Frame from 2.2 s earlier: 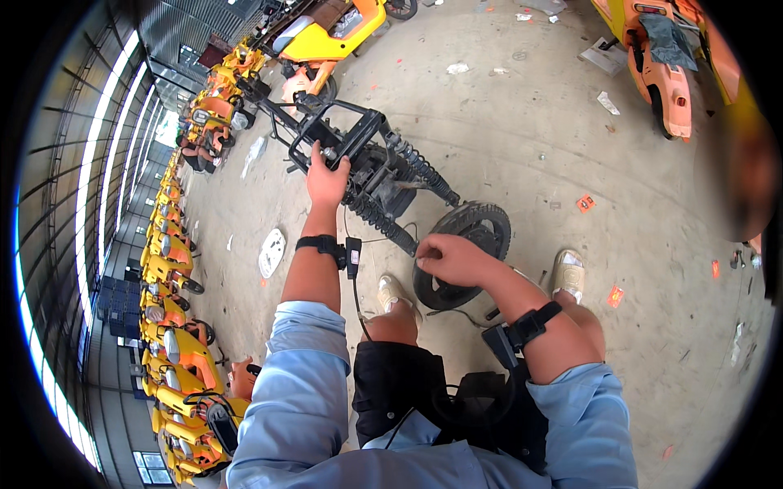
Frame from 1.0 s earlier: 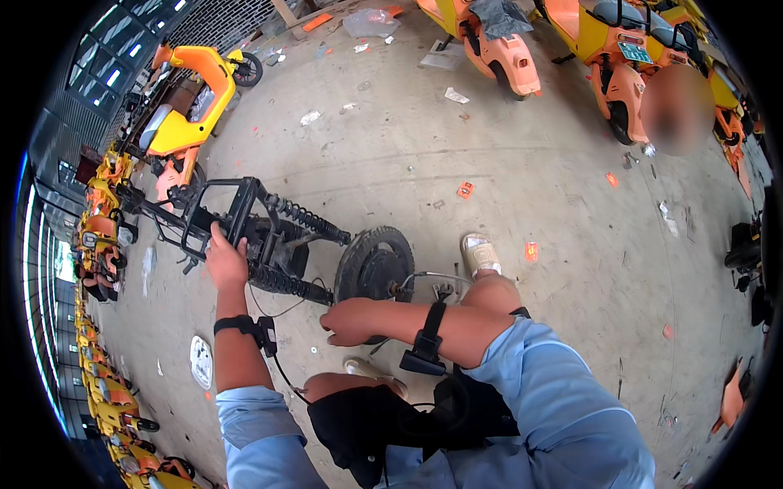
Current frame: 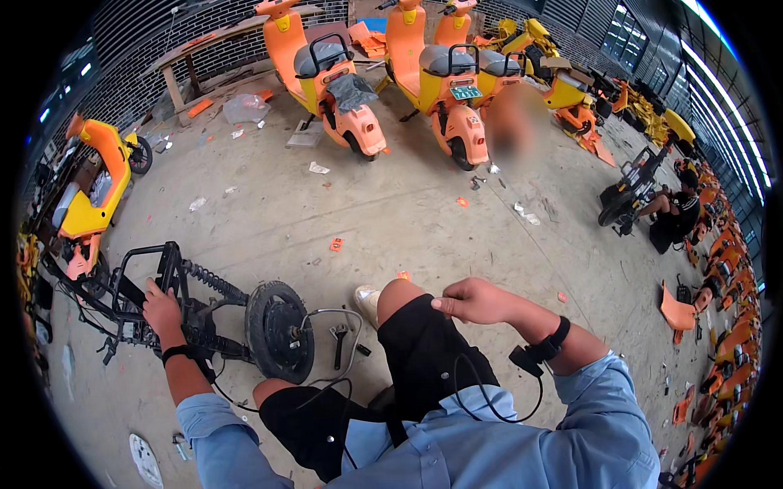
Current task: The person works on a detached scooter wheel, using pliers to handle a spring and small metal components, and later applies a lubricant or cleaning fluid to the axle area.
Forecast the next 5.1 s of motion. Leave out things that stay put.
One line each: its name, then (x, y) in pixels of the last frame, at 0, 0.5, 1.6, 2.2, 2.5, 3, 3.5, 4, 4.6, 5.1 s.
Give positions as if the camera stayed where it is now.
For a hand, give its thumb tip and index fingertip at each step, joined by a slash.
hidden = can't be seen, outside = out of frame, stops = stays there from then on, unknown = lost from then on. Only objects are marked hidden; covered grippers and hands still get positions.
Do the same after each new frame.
black stripped scooter frame: (163, 300) (153, 312) (155, 306) (155, 306) (156, 303) (157, 304) (158, 299) (159, 296) (169, 307) (176, 293)
left hand: (167, 292)/(147, 278) (177, 301)/(157, 290) (183, 315)/(161, 286) (189, 320)/(161, 286) (183, 320)/(159, 284) (182, 316)/(152, 287) (167, 297)/(158, 298) (170, 297)/(150, 295) (160, 307)/(139, 302) (170, 297)/(146, 288)
right hand: (434, 301)/(448, 311) (445, 310)/(449, 314) (322, 329)/(324, 322) (323, 364)/(321, 353) (322, 370)/(319, 360) (324, 368)/(322, 359) (328, 372)/(327, 364) (332, 373)/(333, 365) (332, 373)/(334, 371) (333, 363)/(333, 361)

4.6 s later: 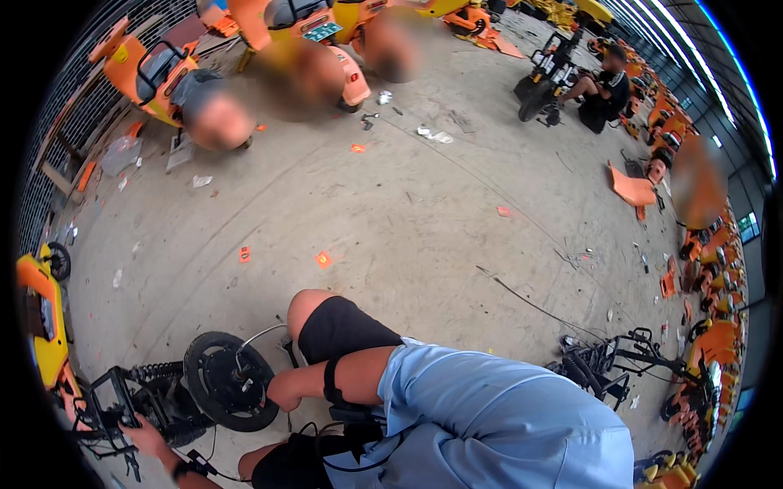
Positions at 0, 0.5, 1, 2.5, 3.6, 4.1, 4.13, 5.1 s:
left hand: (134, 414)/(120, 420) (132, 407)/(114, 413) (133, 401)/(116, 409) (134, 404)/(116, 406) (154, 415)/(121, 409) stops
right hand: (290, 406)/(293, 400) (287, 394)/(287, 390) (309, 370)/(312, 363) (301, 385)/(303, 377) (260, 400)/(257, 386) (273, 408)/(270, 396) stops

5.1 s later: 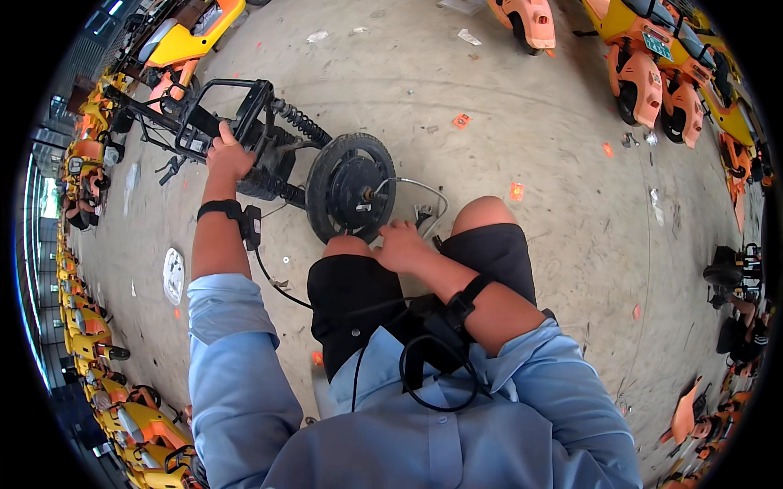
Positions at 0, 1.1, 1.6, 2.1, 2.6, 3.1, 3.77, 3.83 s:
right hand: (376, 250)/(383, 234) (373, 244)/(381, 233) (379, 256)/(388, 242) (381, 263)/(388, 246) (381, 261)/(388, 247) (379, 257)/(387, 244) (421, 145)/(416, 49) (444, 139)/(444, 33)

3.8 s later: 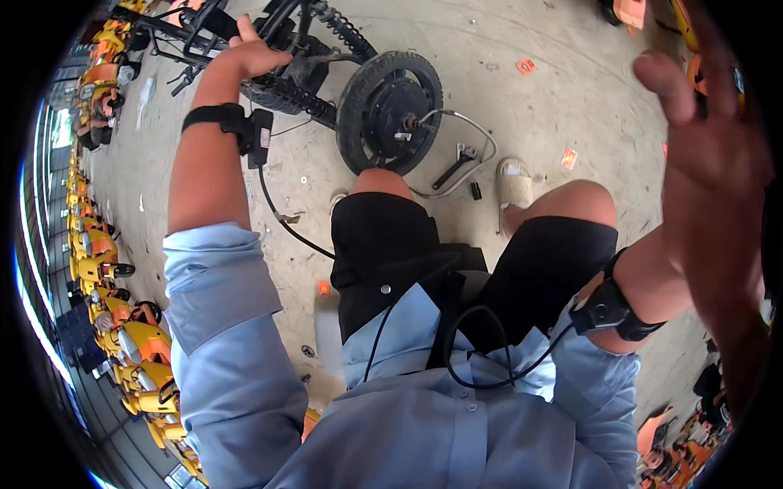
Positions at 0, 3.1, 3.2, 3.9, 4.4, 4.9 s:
black stripped scooter frame: (263, 37) hidden (292, 30) (249, 40) (245, 33) (249, 28)

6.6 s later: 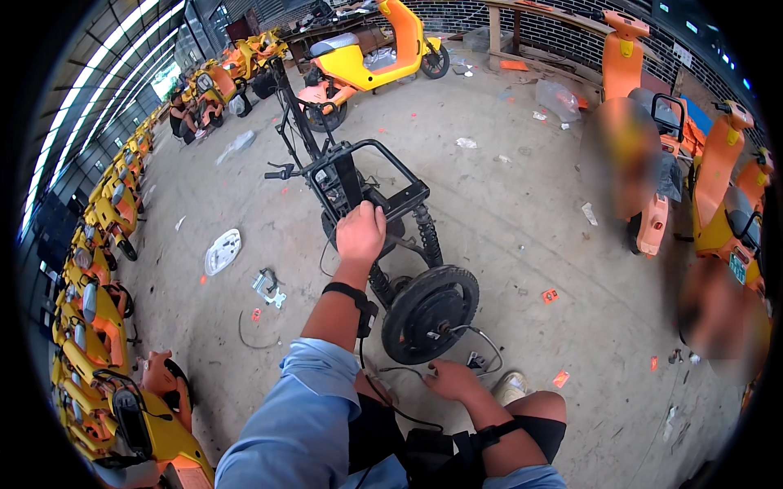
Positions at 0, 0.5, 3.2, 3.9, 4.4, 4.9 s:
black stripped scooter frame: (363, 196) (365, 189) (412, 226) (412, 220) (419, 221) (413, 216)
left hand: (379, 210)/(369, 215) (383, 209)/(371, 207) (383, 200)/(366, 204) (381, 198)/(369, 202) (386, 201)/(378, 193) (381, 205)/(371, 185)
right hand: (426, 378)/(433, 368) (422, 359)/(430, 351) (431, 374)/(433, 366) (419, 362)/(423, 355) (422, 366)/(426, 357) (412, 355)/(416, 347)

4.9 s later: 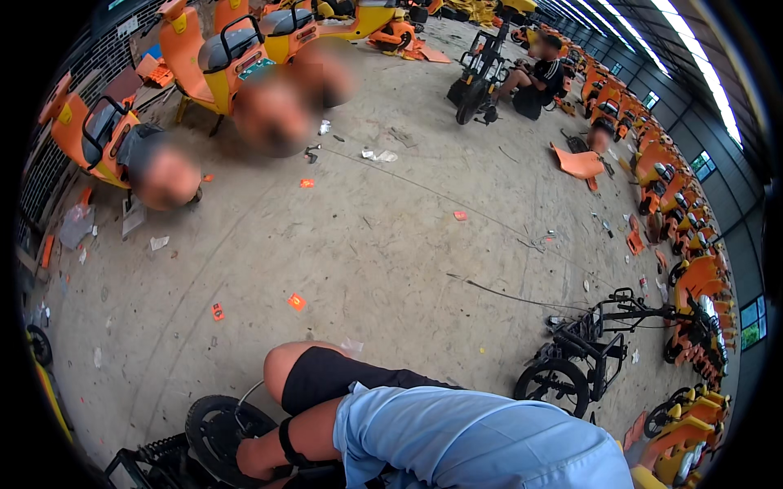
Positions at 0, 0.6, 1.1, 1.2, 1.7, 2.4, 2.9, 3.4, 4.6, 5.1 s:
black stripped scooter frame: (149, 468) (147, 473) (149, 473) (149, 474) (148, 479) (155, 476) (153, 472) (152, 469) (159, 447) (141, 488)
right hand: (269, 474)/(263, 468) (270, 478)/(264, 473) (274, 478)/(268, 475) (274, 481)/(268, 478) outside outside outside/(263, 488) (258, 488)/(253, 487) (242, 475)/(239, 474) outside

